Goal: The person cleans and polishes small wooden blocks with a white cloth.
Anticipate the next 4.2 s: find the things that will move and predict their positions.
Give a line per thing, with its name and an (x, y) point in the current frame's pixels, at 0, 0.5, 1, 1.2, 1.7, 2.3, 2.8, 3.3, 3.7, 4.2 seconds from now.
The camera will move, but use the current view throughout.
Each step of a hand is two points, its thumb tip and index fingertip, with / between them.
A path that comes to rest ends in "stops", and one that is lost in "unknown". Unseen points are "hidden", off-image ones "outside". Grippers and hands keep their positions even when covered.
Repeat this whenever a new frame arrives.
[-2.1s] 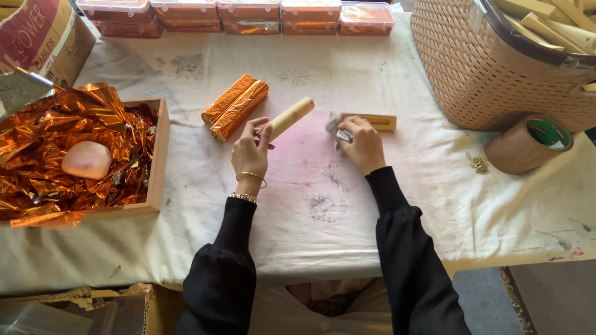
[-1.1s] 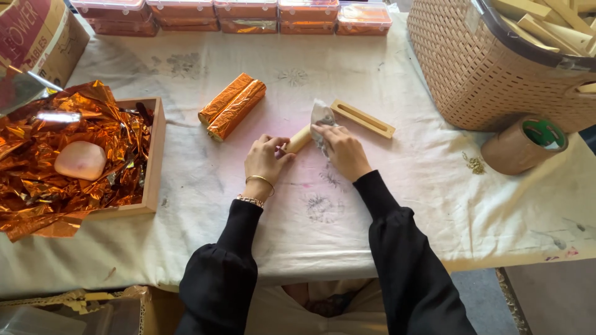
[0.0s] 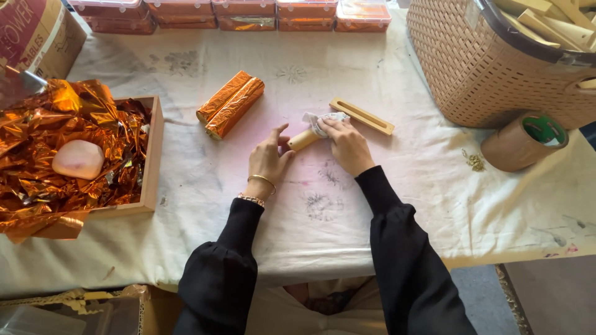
white cloth: (323, 122) (323, 122) (318, 122) (305, 131) (309, 128) (304, 131) (313, 129) (322, 125) (329, 122) (317, 128)
left hand: (293, 153)/(286, 125) (292, 153)/(284, 122) (293, 153)/(285, 124) (292, 153)/(285, 124) (293, 153)/(286, 124) (293, 153)/(286, 124) (294, 153)/(288, 126) (295, 154)/(289, 129) (296, 153)/(289, 142) (291, 153)/(284, 140)
right hand: (333, 137)/(319, 121) (330, 135)/(319, 124) (323, 135)/(313, 125) (318, 144)/(308, 134) (322, 142)/(312, 129) (318, 144)/(309, 132) (324, 140)/(314, 130) (327, 138)/(320, 128) (331, 137)/(325, 127) (322, 141)/(316, 133)

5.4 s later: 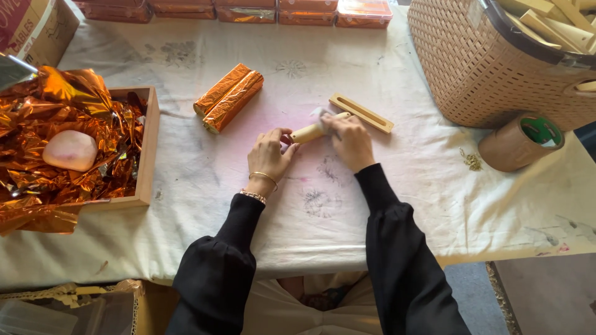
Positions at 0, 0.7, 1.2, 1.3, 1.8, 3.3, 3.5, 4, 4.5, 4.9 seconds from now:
white cloth: (321, 118) (323, 120) (327, 118) (310, 127) (325, 116) (295, 131) (314, 122) (302, 125) (294, 131) (303, 126)
left hand: (298, 145)/(290, 133) (299, 142)/(291, 134) (298, 143)/(290, 136) (299, 144)/(289, 136) (295, 143)/(283, 128) stops
right hand: (329, 133)/(320, 122) (331, 132)/(323, 122) (333, 131)/(326, 118) (322, 138)/(314, 127) (332, 131)/(326, 116) (313, 148)/(299, 133) (323, 137)/(313, 126) (311, 141)/(301, 128) (307, 145)/(297, 132) (316, 139)/(308, 128)

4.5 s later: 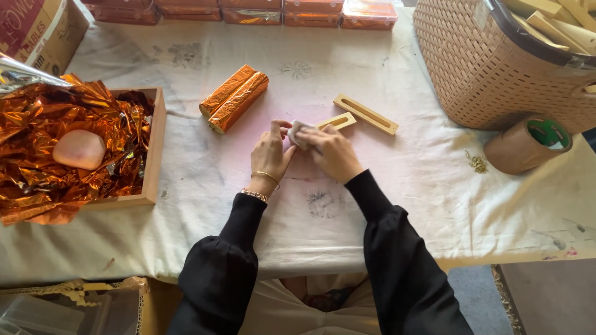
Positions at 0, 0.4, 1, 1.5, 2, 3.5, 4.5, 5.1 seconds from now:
white cloth: (298, 133) (307, 129) (303, 130) (310, 127) (315, 125) (329, 118) (314, 121) (329, 116)
right hand: (311, 147)/(301, 134) (320, 141)/(312, 130) (315, 145)/(310, 132) (324, 141)/(315, 129) (328, 140)/(318, 127) (331, 134)/(324, 123) (323, 140)/(314, 129) (334, 132)/(325, 120)

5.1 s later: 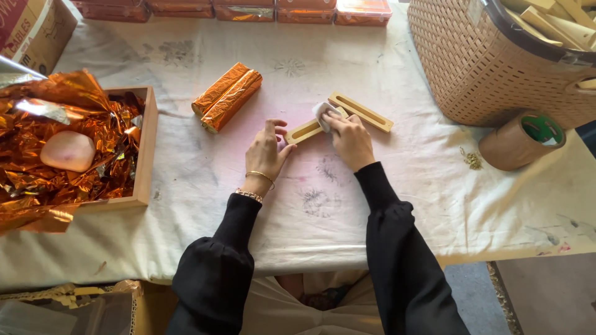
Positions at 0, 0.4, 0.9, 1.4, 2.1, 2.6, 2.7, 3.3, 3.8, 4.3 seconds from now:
white cloth: (324, 114) (296, 130) (293, 133) (293, 134) (317, 118) (315, 118) (315, 122) (304, 126) (307, 124) (311, 123)
right hand: (329, 130)/(320, 118) (310, 144)/(299, 132) (308, 146)/(298, 134) (311, 147)/(297, 135) (325, 134)/(314, 122) (322, 134)/(312, 122) (325, 135)/(315, 121) (321, 140)/(311, 126) (323, 139)/(313, 124) (325, 137)/(316, 123)

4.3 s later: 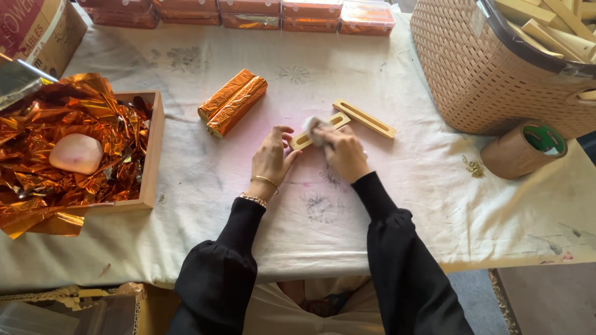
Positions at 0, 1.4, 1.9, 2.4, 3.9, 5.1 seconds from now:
white cloth: (315, 128) (302, 157) (308, 132) (171, 113) (180, 163) (180, 163)
slotted wooden block: (319, 131) (322, 128) (329, 124) (329, 124) (325, 139) (323, 144)
slotted wooden block: (364, 118) (364, 118) (364, 118) (364, 118) (353, 96) (320, 136)
left hand: (299, 150)/(288, 131) (292, 153)/(285, 120) (315, 152)/(303, 123) (174, 118)/(180, 118) (294, 152)/(291, 123) (293, 152)/(296, 131)
right hand: (327, 142)/(319, 128) (299, 159)/(289, 146) (320, 136)/(317, 129) (324, 125)/(323, 114) (370, 111)/(371, 106) (333, 145)/(338, 129)

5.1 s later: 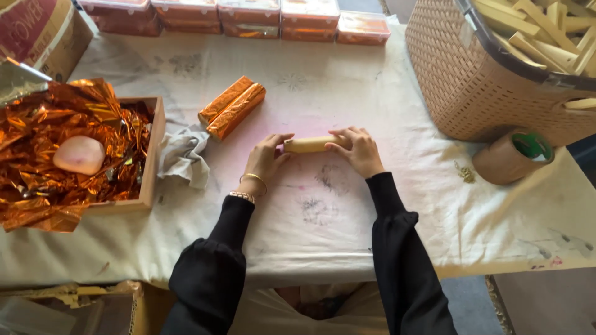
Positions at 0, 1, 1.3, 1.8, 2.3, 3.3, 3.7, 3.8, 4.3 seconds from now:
left hand: (288, 158)/(290, 138) (283, 162)/(280, 147) (281, 157)/(277, 141) (279, 157)/(276, 133) (278, 157)/(274, 136) (279, 160)/(272, 131) stops
right hand: (326, 151)/(331, 136) (339, 156)/(337, 138) (339, 159)/(337, 140) (338, 157)/(338, 135) (336, 157)/(336, 135) (333, 158)/(340, 129) (370, 124)/(373, 110) (392, 118)/(379, 106) (380, 122)/(398, 109)

